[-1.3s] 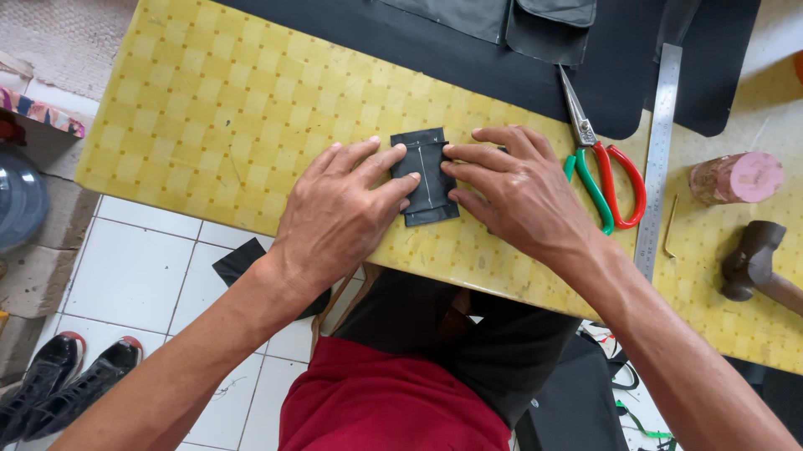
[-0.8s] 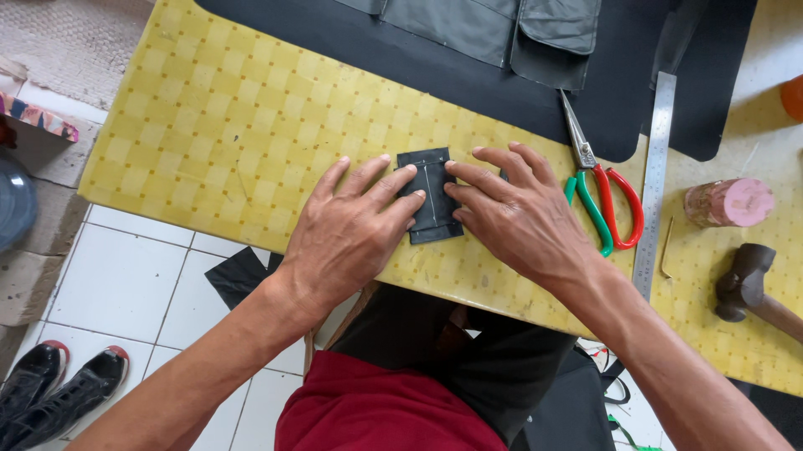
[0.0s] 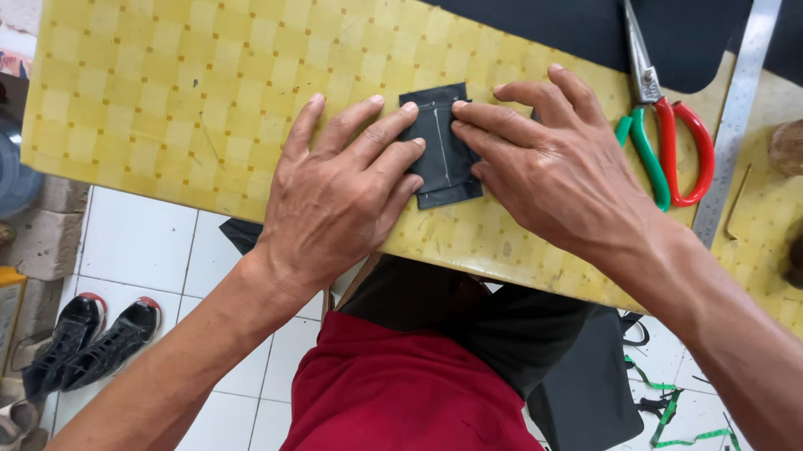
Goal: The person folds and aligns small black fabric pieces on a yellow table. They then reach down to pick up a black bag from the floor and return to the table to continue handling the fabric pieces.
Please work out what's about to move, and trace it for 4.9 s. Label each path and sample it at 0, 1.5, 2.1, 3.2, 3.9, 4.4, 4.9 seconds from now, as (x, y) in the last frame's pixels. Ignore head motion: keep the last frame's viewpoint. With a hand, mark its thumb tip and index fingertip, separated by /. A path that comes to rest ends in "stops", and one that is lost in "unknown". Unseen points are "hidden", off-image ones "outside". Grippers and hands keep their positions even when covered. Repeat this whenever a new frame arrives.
small black fabric pieces: (440, 148) (453, 143) (459, 144) (454, 142) (510, 148) (480, 251) (478, 251)
small black fabric pieces: hidden (567, 162) (568, 163) (557, 157) (595, 225) (515, 330) hidden
left hand: (419, 181)/(416, 152) (428, 166)/(411, 106) (434, 168)/(422, 137) (425, 156)/(430, 139) (458, 153)/(482, 135) (464, 270)/(478, 256) (481, 264)/(467, 225)
right hand: (480, 162)/(460, 130) (584, 167)/(602, 126) (560, 179)/(591, 126) (556, 172)/(574, 158) (629, 227)/(655, 212) (542, 301)/(550, 292) (581, 315)/(620, 273)

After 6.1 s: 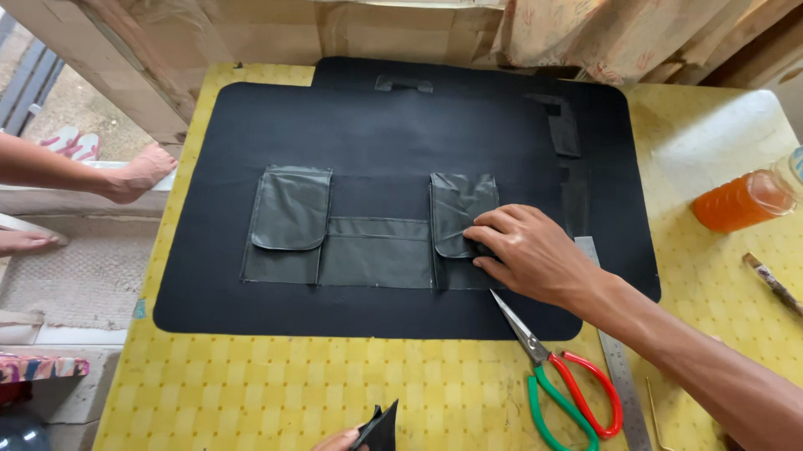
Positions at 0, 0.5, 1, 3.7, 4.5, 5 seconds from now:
small black fabric pieces: (376, 431) hidden hidden outside outside outside
dark grey pocket flap: (464, 215) (471, 168) (459, 212) (474, 239) stops
right hand: (476, 267)/(470, 243) (497, 161)/(487, 157) (493, 255)/(481, 222) outside outside/(418, 425) (466, 434)/(468, 386)

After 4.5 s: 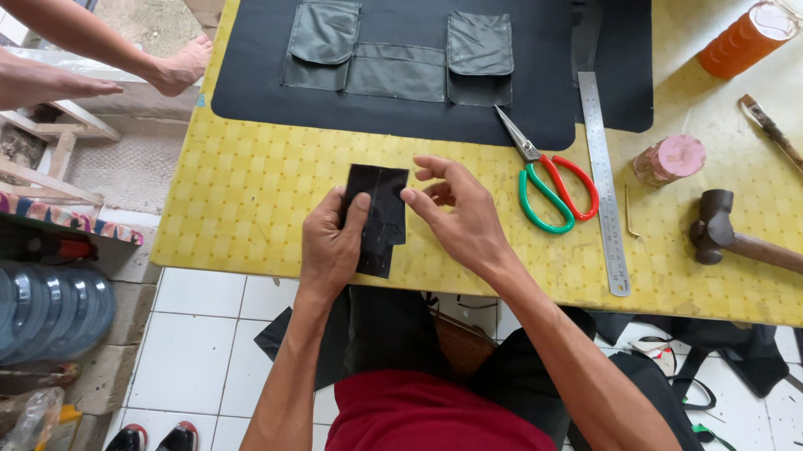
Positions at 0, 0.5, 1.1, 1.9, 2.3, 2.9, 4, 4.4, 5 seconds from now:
small black fabric pieces: (374, 223) (373, 208) (354, 202) (378, 203) (401, 218) (433, 262) (434, 265) stops
small black fabric pieces: hidden (450, 148) (401, 206) (460, 189) (461, 204) (461, 216) (455, 221) stops
left hand: (365, 200)/(372, 216) (362, 198)/(372, 202) (346, 198)/(366, 221) (371, 201)/(371, 187) (390, 210)/(407, 192) (446, 222)/(439, 231) (433, 216)/(434, 238) stops
right hand: (405, 200)/(420, 165) (458, 155)/(463, 128) (405, 215)/(405, 197) (472, 190)/(484, 176) (470, 209)/(482, 175) (482, 211)/(488, 182) (498, 218)/(490, 194) (489, 223)/(490, 195) (490, 223)/(491, 195)

